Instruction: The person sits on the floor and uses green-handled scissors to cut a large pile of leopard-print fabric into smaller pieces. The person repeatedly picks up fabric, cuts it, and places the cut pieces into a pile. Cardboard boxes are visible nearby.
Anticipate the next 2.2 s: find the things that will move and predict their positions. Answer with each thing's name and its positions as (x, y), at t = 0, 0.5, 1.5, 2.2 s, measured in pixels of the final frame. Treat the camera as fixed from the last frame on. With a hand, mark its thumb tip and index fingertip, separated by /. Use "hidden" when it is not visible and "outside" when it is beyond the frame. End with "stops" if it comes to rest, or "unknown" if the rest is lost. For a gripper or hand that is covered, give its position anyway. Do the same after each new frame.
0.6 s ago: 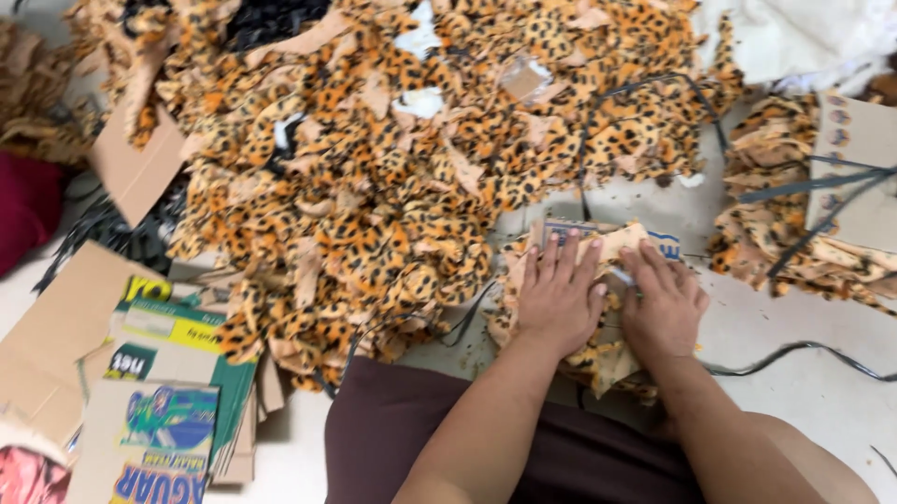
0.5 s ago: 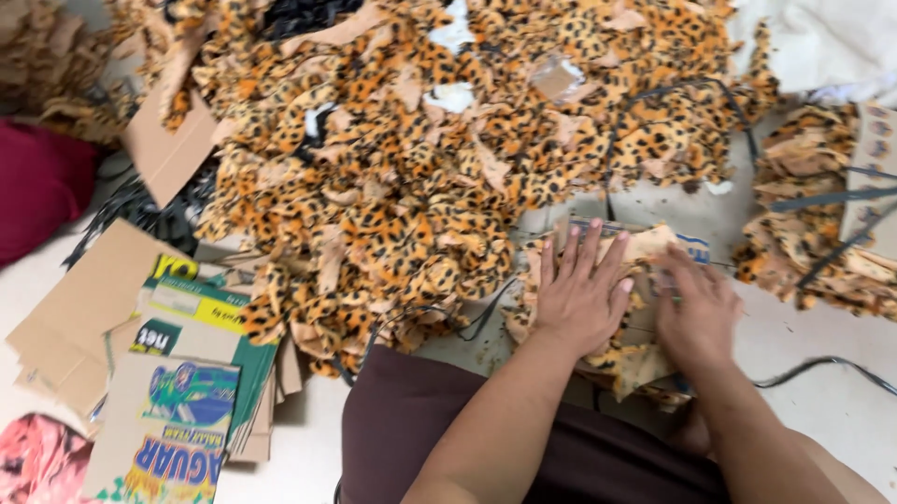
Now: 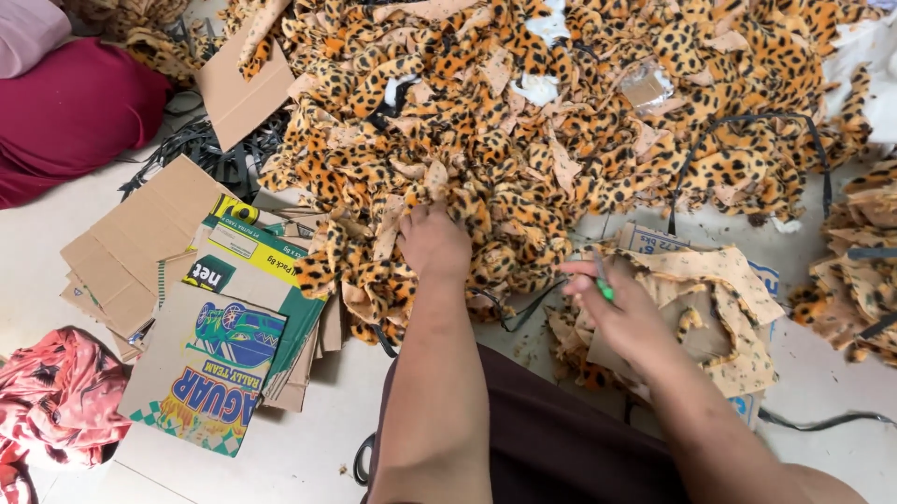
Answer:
green-handled scissors: (604, 286) (527, 139) (548, 139) (527, 111)
leopard-print fabric strip: (432, 200) (483, 139) (516, 176) (488, 159)
left hand: (460, 223)/(442, 213) (454, 163)/(423, 124) (446, 176)/(457, 190) (460, 169)/(459, 165)
right hand: (586, 278)/(563, 268) (492, 137)/(492, 149) (526, 151)/(524, 157) (504, 111)/(519, 111)

